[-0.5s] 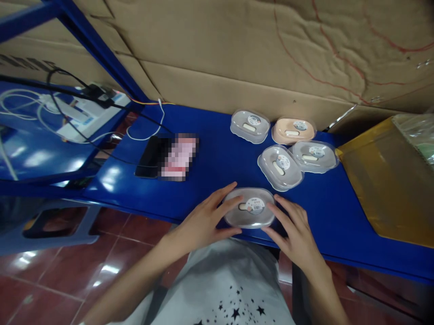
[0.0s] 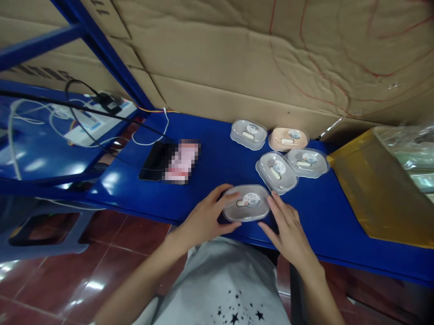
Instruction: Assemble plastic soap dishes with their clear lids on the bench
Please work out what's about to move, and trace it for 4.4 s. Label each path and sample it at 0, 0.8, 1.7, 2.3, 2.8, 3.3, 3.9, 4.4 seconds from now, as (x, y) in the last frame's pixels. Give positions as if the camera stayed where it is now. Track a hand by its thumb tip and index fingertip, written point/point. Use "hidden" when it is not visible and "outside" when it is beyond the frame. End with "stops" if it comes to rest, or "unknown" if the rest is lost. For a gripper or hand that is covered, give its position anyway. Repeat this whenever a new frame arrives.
clear lid with round sticker: (247, 201) (227, 144) (224, 141) stops
gray slotted soap dish body: (247, 205) (227, 149) (223, 145) stops
clear lid with round sticker: (277, 170) (260, 163) (260, 167) (257, 162) (257, 161) (259, 162) (256, 170) (251, 183)
gray slotted soap dish body: (276, 173) (259, 166) (258, 172) (255, 168) (254, 169) (255, 169) (253, 175) (250, 187)
cream oval drip tray: (275, 173) (259, 166) hidden hidden hidden hidden hidden (249, 186)
left hand: (235, 220)/(239, 194) (215, 155)/(222, 135) (246, 180)/(258, 174) (239, 182)/(254, 179) (241, 178)/(253, 176) (241, 176)/(253, 175) (239, 189)/(255, 181) (237, 195)/(254, 186)
right hand: (264, 223)/(269, 198) (274, 180)/(267, 173) (265, 184)/(262, 170) (262, 190)/(258, 178) (259, 191)/(255, 180) (257, 191)/(254, 178) (255, 193)/(255, 173) (258, 193)/(256, 172)

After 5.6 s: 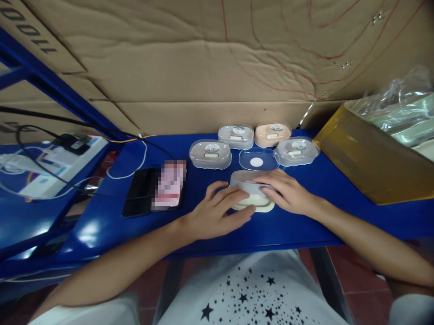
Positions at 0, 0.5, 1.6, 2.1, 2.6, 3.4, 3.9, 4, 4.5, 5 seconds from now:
gray slotted soap dish body: (252, 187) (259, 173) (236, 183) stops
cream oval drip tray: (255, 201) (253, 212) (253, 208) stops
clear lid with round sticker: (297, 149) (297, 149) (293, 154) (305, 161) stops
gray slotted soap dish body: (296, 153) (296, 153) (296, 153) (297, 208) (285, 179) (280, 159) (301, 191) stops
cream oval drip tray: (295, 153) (295, 153) (295, 153) (294, 209) (282, 193) stops
clear lid with round sticker: (273, 132) (273, 132) (273, 132) (273, 132) (273, 132) (273, 132) (273, 135) (275, 135) (277, 129) (299, 147)
left hand: (245, 214)/(254, 208) (248, 230)/(248, 223) (246, 225)/(246, 224) (244, 220)/(250, 218) (248, 224)/(251, 210) (246, 218)/(253, 217) stops
right hand: (262, 191)/(250, 182) (277, 166)/(271, 158) (299, 159)/(294, 149) (284, 213)/(292, 201) (296, 190)/(278, 175) (288, 158)/(277, 146) (275, 147)/(271, 133) (277, 150)/(271, 133) (281, 129)/(276, 126) (299, 138)/(296, 134)

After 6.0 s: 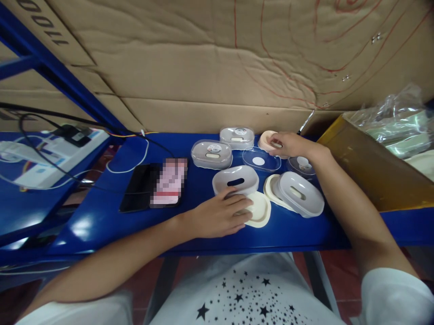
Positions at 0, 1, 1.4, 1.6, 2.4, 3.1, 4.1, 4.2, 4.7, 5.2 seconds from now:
clear lid with round sticker: (212, 151) (212, 151) (212, 151) (212, 151) (212, 151) (212, 151) (211, 151) (216, 153) (218, 163) (219, 157)
gray slotted soap dish body: (212, 155) (212, 155) (212, 155) (212, 155) (212, 155) (212, 155) (211, 154) (216, 157) (216, 166) (224, 181)
gray slotted soap dish body: (235, 181) (235, 181) (235, 181) (235, 181) (238, 181) (256, 177) (257, 152) (256, 151) (255, 142) (255, 142)
cream oval drip tray: (251, 209) (251, 209) (251, 209) (251, 209) (253, 198) (271, 200) (277, 170) stops
peach slotted soap dish body: (275, 144) (272, 142) (272, 143) (273, 142) (279, 143) (293, 143) (298, 141) stops
left hand: (245, 223)/(249, 217) (245, 224)/(249, 218) (246, 224)/(249, 218) (246, 224)/(249, 218) (242, 211)/(257, 210) (251, 198)/(255, 198) (230, 173)/(236, 156) (233, 179)/(241, 163) (235, 198)/(234, 197) (232, 201)/(240, 192)
right hand: (268, 153)/(268, 146) (267, 147)/(265, 147) (267, 151)/(267, 149) (268, 147)/(265, 145) (277, 149)/(270, 148) (292, 168)/(286, 148) (276, 169)/(266, 157) (262, 168)/(252, 155) (225, 179)/(215, 158) (236, 166)/(222, 163)

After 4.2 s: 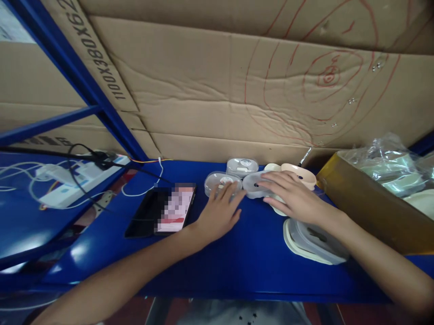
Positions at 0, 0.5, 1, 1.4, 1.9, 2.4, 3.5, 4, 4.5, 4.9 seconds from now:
clear lid with round sticker: (222, 182) (224, 192) (226, 186) (213, 197) stops
gray slotted soap dish body: (222, 186) (224, 196) (231, 212) (231, 206) (238, 195) (280, 179) (267, 180) stops
gray slotted soap dish body: (242, 169) (242, 169) (242, 169) (242, 169) (242, 169) (242, 169) (242, 169) (234, 175) (232, 168) (267, 164)
left hand: (237, 208)/(245, 193) (239, 229)/(238, 228) (235, 232)/(243, 222) (235, 219)/(239, 216) (243, 243)/(251, 238) (245, 248)/(248, 240) (244, 252)/(248, 241) (244, 250)/(249, 241) (245, 248)/(251, 241) (244, 249)/(253, 242)
right hand: (265, 199)/(255, 186) (230, 208)/(221, 187) (241, 195)/(227, 192) (237, 226)/(234, 217) (255, 194)/(251, 198) (271, 171)/(267, 167) (247, 171)/(241, 156) (232, 182)/(231, 176) (229, 163)/(227, 166) (265, 172)/(258, 167)

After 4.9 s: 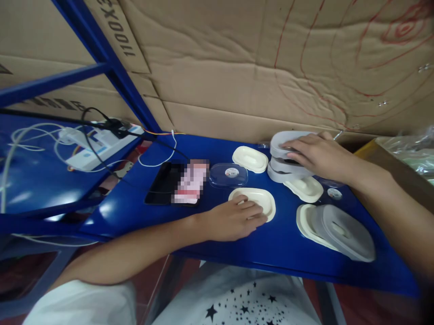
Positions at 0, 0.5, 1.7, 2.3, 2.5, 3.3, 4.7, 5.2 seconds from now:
clear lid with round sticker: (228, 175) (228, 175) (228, 175) (248, 181) stops
gray slotted soap dish body: (344, 232) (344, 232) (313, 207) (315, 209) (315, 208) (311, 206) (267, 213) (265, 214)
gray slotted soap dish body: (293, 144) (320, 155) stops
left hand: (256, 226)/(265, 221) (254, 205)/(252, 180) (256, 238)/(266, 204) (239, 190)/(243, 173) (247, 196)/(249, 179) (248, 231)/(263, 208) (260, 234)/(268, 195) (257, 234)/(264, 197)
right hand: (287, 154)/(279, 148) (327, 188)/(315, 166) (307, 227)/(304, 233) (283, 220)/(274, 219) (282, 219)/(273, 216) (311, 232)/(303, 191) (272, 234)/(262, 207) (271, 235)/(258, 213)

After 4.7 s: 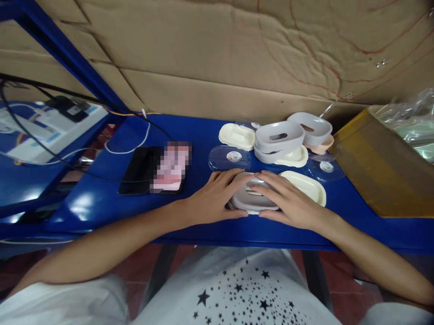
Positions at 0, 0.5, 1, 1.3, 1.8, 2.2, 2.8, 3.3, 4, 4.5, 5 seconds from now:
clear lid with round sticker: (230, 159) (230, 159) (231, 160) (228, 161) (256, 187) (252, 183) (247, 172) (218, 141) (212, 141) stops
gray slotted soap dish body: (279, 135) (279, 135) (279, 135) (279, 135) (279, 135) (279, 135) (279, 135) (279, 135) (279, 135) (277, 132) (278, 145)
cream oval drip tray: (252, 210) (252, 210) (252, 210) (252, 210) (254, 193) (252, 187) (245, 178) (217, 147) (213, 146) stops
gray slotted soap dish body: (254, 193) (253, 194) (252, 193) (252, 193) (255, 194) (252, 188) (247, 178) (217, 147) (212, 146) stops
cream oval drip tray: (303, 190) (303, 190) (303, 190) (303, 190) (303, 190) (303, 190) (303, 190) (301, 190) (259, 184) (258, 184) (258, 197)
left hand: (248, 214)/(255, 175) (245, 214)/(252, 177) (215, 174)/(227, 155) (225, 177)/(224, 160) (248, 209)/(252, 182) (244, 205)/(254, 177) (235, 188)/(243, 166) (212, 159)/(218, 138) (244, 213)/(255, 201) (246, 202)/(251, 174) (236, 208)/(251, 186)
right hand: (260, 213)/(250, 187) (260, 213)/(246, 194) (264, 211)/(253, 192) (266, 208)/(255, 197) (267, 213)/(259, 185) (263, 204)/(254, 177) (265, 196)/(259, 168) (297, 172)/(295, 164) (277, 189)/(267, 169) (291, 163)/(293, 142) (287, 165)/(281, 154)

